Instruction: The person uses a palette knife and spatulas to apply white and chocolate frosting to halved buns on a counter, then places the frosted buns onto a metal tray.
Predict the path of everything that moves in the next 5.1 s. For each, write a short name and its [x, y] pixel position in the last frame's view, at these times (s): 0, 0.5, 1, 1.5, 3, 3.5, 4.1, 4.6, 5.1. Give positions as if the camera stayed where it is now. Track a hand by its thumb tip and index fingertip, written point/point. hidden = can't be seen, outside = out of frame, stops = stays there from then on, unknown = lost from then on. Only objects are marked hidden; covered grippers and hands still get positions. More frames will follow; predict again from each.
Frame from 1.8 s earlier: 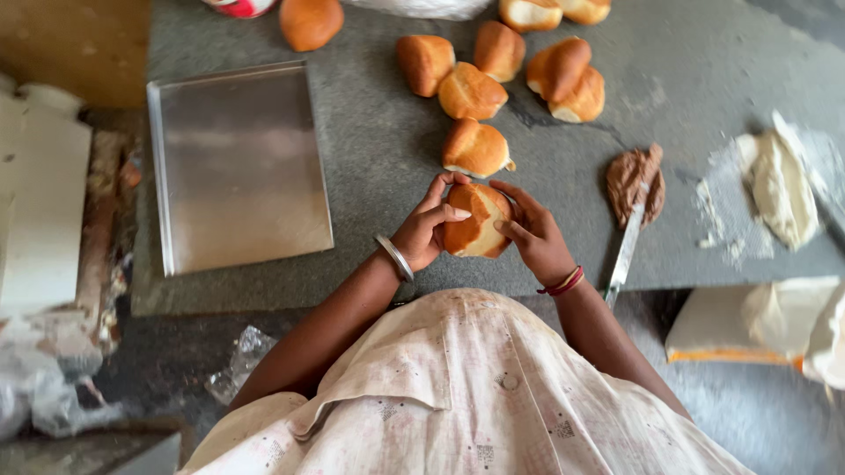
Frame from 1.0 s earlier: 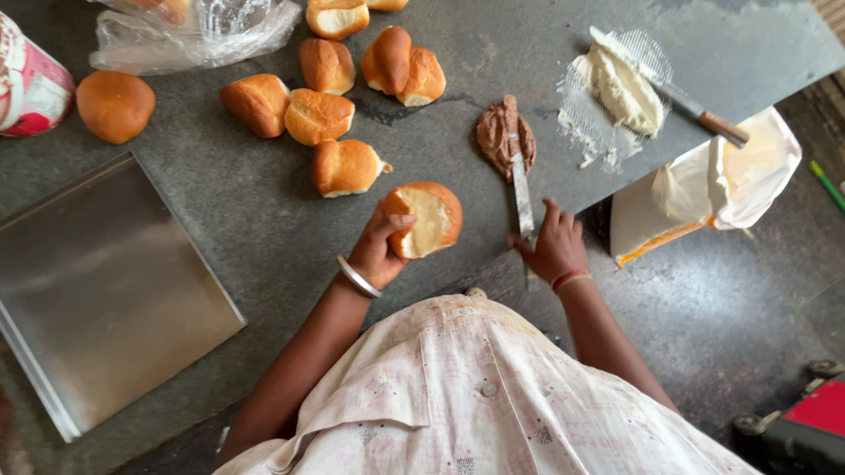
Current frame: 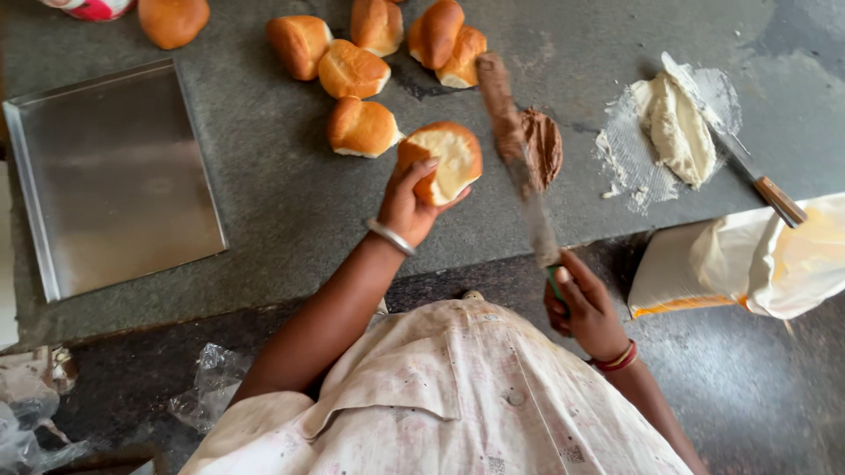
split bread bun: [441, 162] [431, 141] [425, 143] [387, 140] [389, 160] [415, 172] [399, 178] [418, 180] [421, 177]
green-handled palette knife: [528, 191] [455, 161] [466, 198] [497, 250] [542, 238] [461, 180] [592, 206] [536, 255] [533, 231]
left hand: [430, 164]/[428, 141] [427, 141]/[409, 121] [412, 135]/[409, 119] [378, 136]/[376, 113] [362, 155]/[383, 127] [381, 155]/[415, 141] [374, 171]/[401, 143] [396, 177]/[409, 151] [401, 171]/[418, 144]
right hand: [560, 273]/[541, 261] [498, 243]/[494, 200] [520, 271]/[505, 230] [573, 327]/[566, 287] [607, 284]/[603, 287] [537, 252]/[517, 222] [640, 276]/[638, 250] [562, 317]/[561, 333] [572, 302]/[570, 280]

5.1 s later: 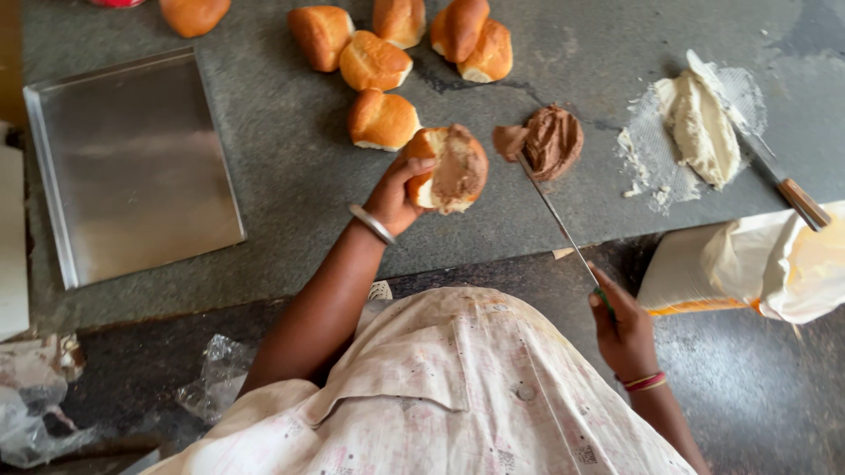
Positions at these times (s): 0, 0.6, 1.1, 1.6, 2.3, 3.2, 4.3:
split bread bun: [446, 168] [413, 161] [420, 171] [409, 163] [415, 160] [473, 193] [504, 200]
green-handled palette knife: [560, 224] [545, 222] [511, 217] [570, 221] [589, 208] [581, 186] [581, 186]
wooden-handled serrated knife: [753, 141] [753, 141] [753, 141] [753, 141] [753, 141] [753, 141] [638, 172]
left hand: [427, 161]/[443, 135] [393, 153]/[407, 128] [397, 165]/[407, 132] [388, 150]/[407, 133] [395, 148]/[408, 129] [470, 187]/[472, 173] [498, 195]/[505, 175]
right hand: [592, 298]/[590, 276] [619, 289]/[605, 248] [597, 278]/[576, 236] [656, 270]/[633, 246] [649, 279]/[641, 242] [676, 212]/[681, 208] [624, 262]/[622, 264]

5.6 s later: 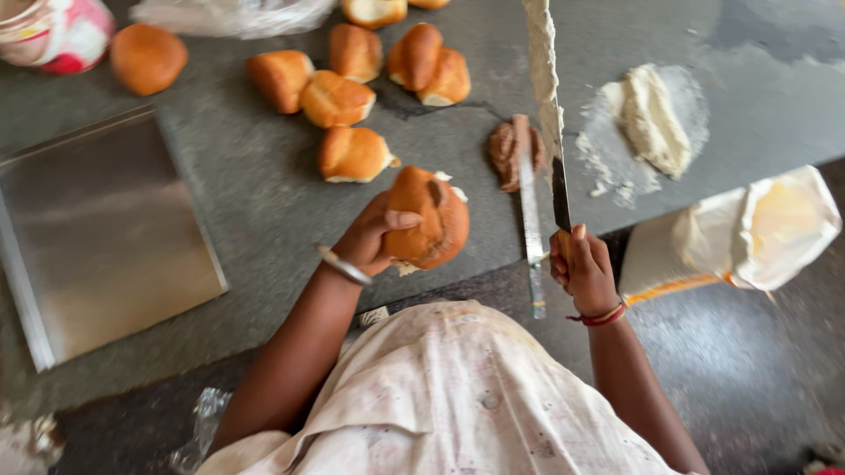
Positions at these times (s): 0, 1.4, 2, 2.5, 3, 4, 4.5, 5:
split bread bun: [425, 219] [398, 216] [374, 212] [367, 198] [376, 164] [398, 205] [409, 201] [431, 202]
green-handled palette knife: [529, 214] [555, 221] [496, 247] [489, 256] [495, 254] [536, 269] [534, 271] [570, 188]
wooden-handled serrated knife: [554, 139] [649, 156] stops
left hand: [406, 219]/[437, 197] [376, 209]/[403, 191] [355, 200]/[390, 180] [355, 186]/[381, 169] [352, 149]/[373, 143] [376, 188]/[392, 180] [390, 186]/[406, 179] [411, 186]/[425, 180]
right hand: [583, 229]/[555, 257] [571, 315]/[559, 319] [571, 318]/[567, 314] [565, 316]/[568, 303] [563, 315]/[568, 309] [577, 335]/[567, 325] [588, 335]/[570, 356] [587, 245]/[600, 240]

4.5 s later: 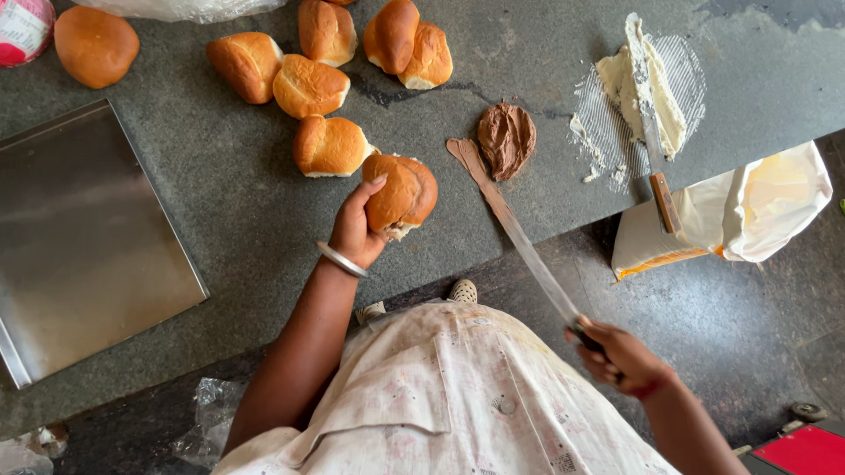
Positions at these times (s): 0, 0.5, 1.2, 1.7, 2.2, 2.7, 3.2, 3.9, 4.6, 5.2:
split bread bun: [399, 194] [422, 194] [440, 202] [442, 199] [447, 223] [449, 233] [379, 246] [340, 219] [360, 244] [320, 213]
green-handled palette knife: [531, 259] [564, 172] [544, 193] [514, 193] stops
wooden-handled serrated knife: [651, 128] [651, 128] [651, 128] [651, 128] [646, 145] [450, 156] [415, 130] [374, 171] [369, 221] [529, 207]
left hand: [378, 180]/[394, 171] [400, 179]/[415, 171] [421, 185]/[433, 179] [423, 184]/[438, 177] [427, 211]/[437, 199] [423, 227]/[454, 213] [347, 221]/[387, 198] [302, 202]/[352, 169] [325, 206]/[365, 190] [294, 191]/[320, 189]
right hand: [587, 318]/[569, 340] [583, 229]/[596, 223] [573, 243]/[574, 224] [632, 216]/[661, 197] [663, 208]/[637, 226] [535, 222]/[525, 250] [482, 204]/[475, 253] [483, 244]/[476, 284] [458, 245]/[478, 240] [592, 244]/[601, 242]

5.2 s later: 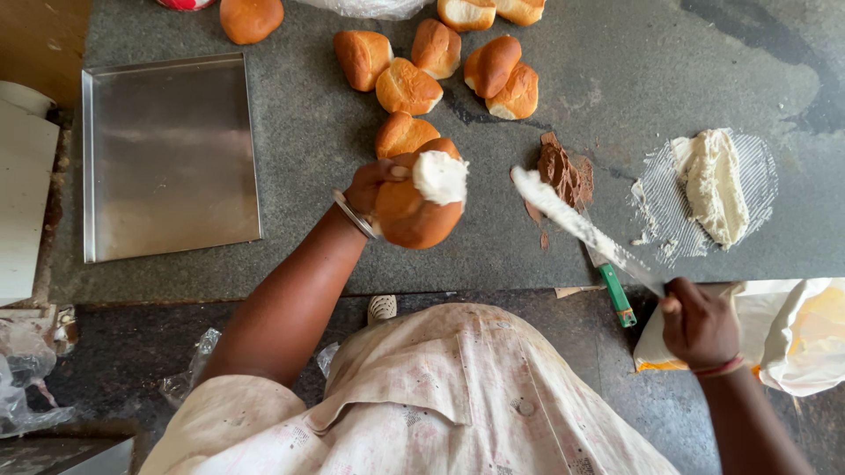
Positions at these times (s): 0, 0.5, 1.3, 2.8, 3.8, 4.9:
split bread bun: [421, 195] [468, 204] [463, 203] [456, 200] [454, 157] [495, 185]
wooden-handled serrated knife: [607, 247] [570, 148] [480, 208] [508, 204] [547, 174] [598, 130]
left hand: [407, 169]/[428, 174] [460, 174]/[487, 181] [444, 171]/[466, 174] [452, 165]/[475, 181] [419, 141]/[454, 135] [468, 172]/[496, 170]
right hand: [658, 299]/[664, 302] [577, 251]/[553, 273] [538, 249]/[547, 278] [563, 277]/[553, 239] [551, 276]/[561, 235] [519, 234]/[583, 181]

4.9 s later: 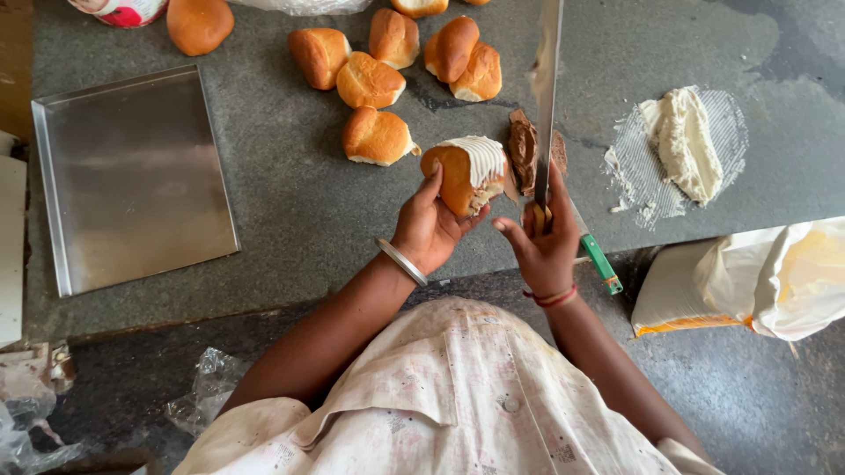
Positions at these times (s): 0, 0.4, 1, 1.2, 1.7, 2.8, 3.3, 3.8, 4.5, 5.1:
split bread bun: [465, 175] [478, 184] [464, 178] [460, 175] [440, 163] [415, 158] [385, 149] [269, 207] outside outside
wooden-handled serrated knife: [545, 112] [559, 104] [544, 123] [505, 147] [475, 197] [485, 200] [532, 199] [429, 183] [343, 157] [339, 177]
left hand: [434, 166]/[464, 160] [448, 173]/[480, 169] [436, 163]/[461, 157] [428, 156]/[456, 153] [392, 143]/[430, 140] [384, 133]/[414, 135] [343, 145]/[370, 124] [251, 206]/[251, 204] [16, 143]/[13, 162] [80, 172]/[73, 181]
right hand: [493, 223]/[551, 162] [491, 200]/[526, 155] [541, 216]/[550, 177] [535, 256]/[538, 210] [538, 252]/[519, 228] [556, 273]/[538, 237] [550, 278]/[546, 244] [467, 262]/[457, 232] [376, 242]/[373, 213] [348, 248]/[343, 223]

